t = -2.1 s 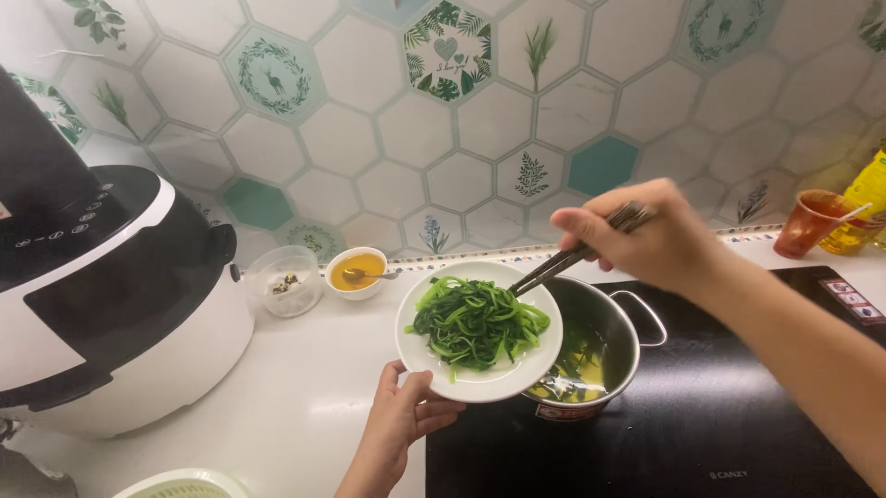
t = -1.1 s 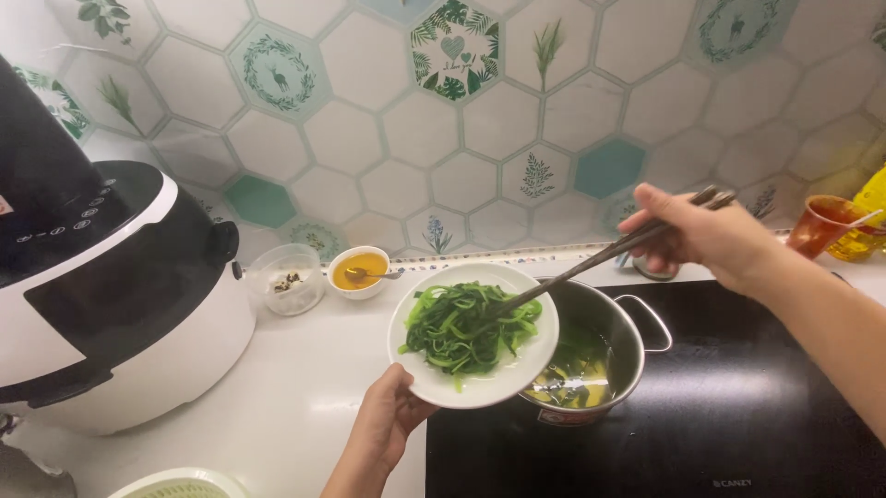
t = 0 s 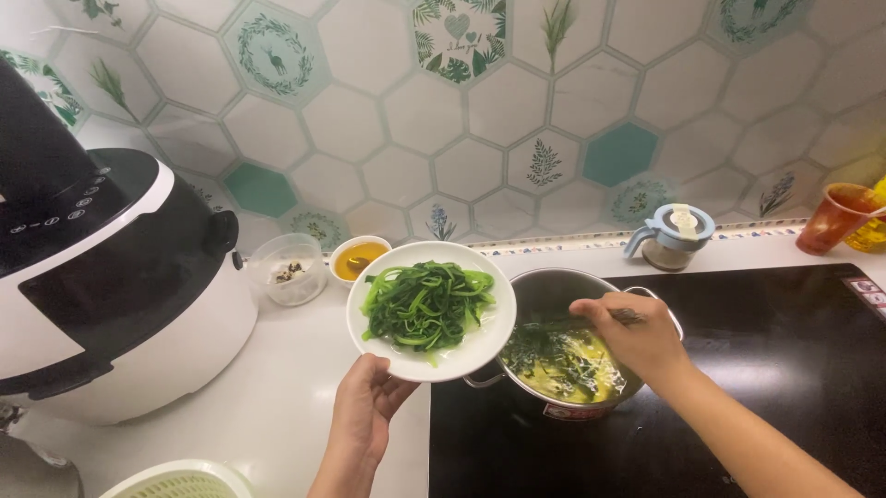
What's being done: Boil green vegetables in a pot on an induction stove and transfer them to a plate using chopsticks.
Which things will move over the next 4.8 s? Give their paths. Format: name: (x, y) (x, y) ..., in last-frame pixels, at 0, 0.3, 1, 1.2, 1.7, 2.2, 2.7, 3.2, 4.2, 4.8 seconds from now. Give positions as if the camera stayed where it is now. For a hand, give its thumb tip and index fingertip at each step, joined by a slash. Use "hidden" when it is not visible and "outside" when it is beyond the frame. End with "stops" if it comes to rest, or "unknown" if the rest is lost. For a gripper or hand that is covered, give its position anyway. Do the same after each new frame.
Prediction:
white plate of greens: (431, 311) (432, 313) (467, 303) (484, 303) (493, 311) (498, 314) (482, 311) (441, 300) (440, 307) (441, 310)
pair of long dark chopsticks: (588, 321) (646, 308) (755, 133) (696, 170) (588, 201) (590, 169) (669, 125) (652, 320) (628, 305) (634, 334)
clump of boiled green vegetables: (537, 343) (539, 336) (568, 175) (498, 252) (502, 316) (506, 318) hidden hidden hidden hidden
left hand: (385, 366)/(396, 350) (391, 368)/(395, 363) (429, 354)/(432, 344) (441, 352)/(445, 347) (443, 361)/(454, 347) (443, 368)/(454, 352) (428, 362)/(439, 348) (394, 356)/(403, 342) (389, 364)/(396, 350) (390, 367)/(398, 351)
right hand: (580, 307)/(574, 313) (702, 254)/(665, 295) outside/(863, 105) (794, 60)/(722, 144) (549, 150)/(572, 198) (556, 89)/(585, 148) (701, 11)/(679, 93) (638, 310)/(632, 313) (656, 271)/(635, 296) (647, 330)/(638, 328)

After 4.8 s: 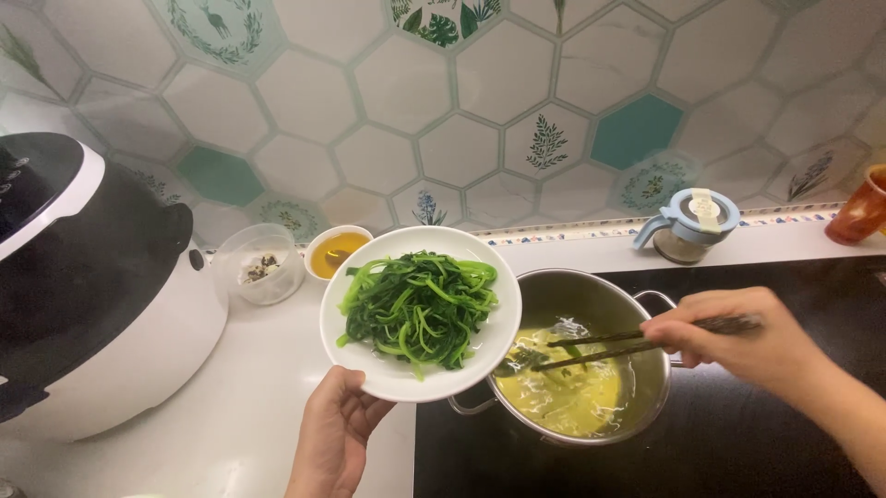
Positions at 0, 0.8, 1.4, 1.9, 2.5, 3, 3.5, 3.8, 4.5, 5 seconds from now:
white plate of greens: (421, 314) (432, 333) (509, 357) (488, 345) (500, 341) (496, 339) (489, 308) (493, 301) (519, 296) (521, 295)
pair of long dark chopsticks: (640, 340) (727, 232) (681, 195) (678, 255) (638, 268) (668, 272) (654, 288) (640, 288) (650, 281) (651, 279)
small scrap of green leaf: (527, 360) (552, 269) (503, 289) hidden hidden hidden hidden hidden hidden hidden
left hand: (361, 381)/(373, 361) (371, 396)/(388, 374) (431, 422)/(442, 393) (412, 406)/(422, 391) (422, 400)/(430, 390) (418, 397)/(430, 382) (415, 321)/(422, 327) (424, 288)/(433, 300) (492, 246)/(466, 266) (507, 237)/(473, 258)
right hand: (654, 336)/(643, 333) (835, 148)/(760, 214) (716, 94)/(683, 169) (680, 273)/(662, 249) (669, 265)/(658, 252) (696, 275)/(686, 255) (655, 281)/(636, 271) (627, 264)/(612, 270) (642, 242)/(631, 254) (645, 241)/(636, 252)

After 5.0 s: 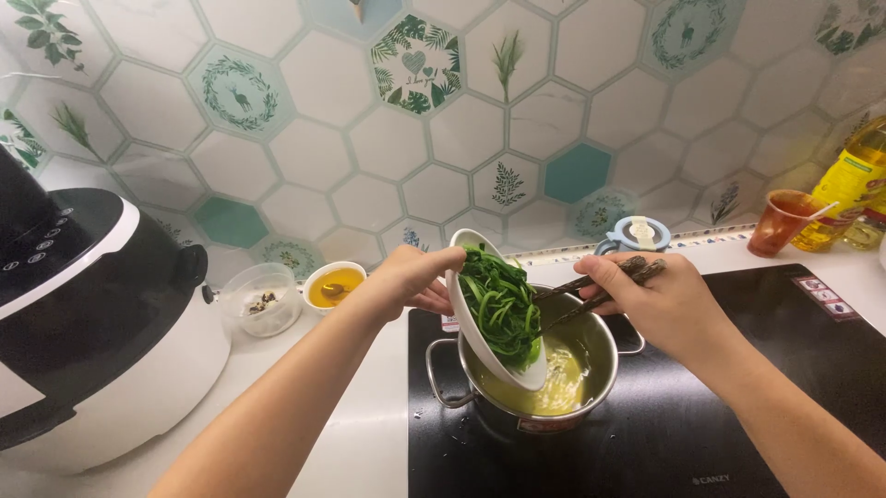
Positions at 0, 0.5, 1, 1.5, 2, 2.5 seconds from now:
white plate of greens: (494, 310) (494, 310) (481, 335) (470, 341) (472, 343) (465, 337)
pair of long dark chopsticks: (592, 289) (593, 289) (619, 247) (679, 254) (677, 246) (600, 373)
left hand: (479, 261)/(453, 281) (481, 259)/(453, 280) (412, 380)/(426, 368) (412, 405)/(416, 386) (416, 406)/(423, 384) (410, 403)/(415, 384)
right hand: (584, 259)/(581, 268) (580, 258)/(576, 271) (622, 204)/(602, 223) (718, 203)/(684, 234) (723, 183)/(691, 216) (602, 382)/(591, 364)

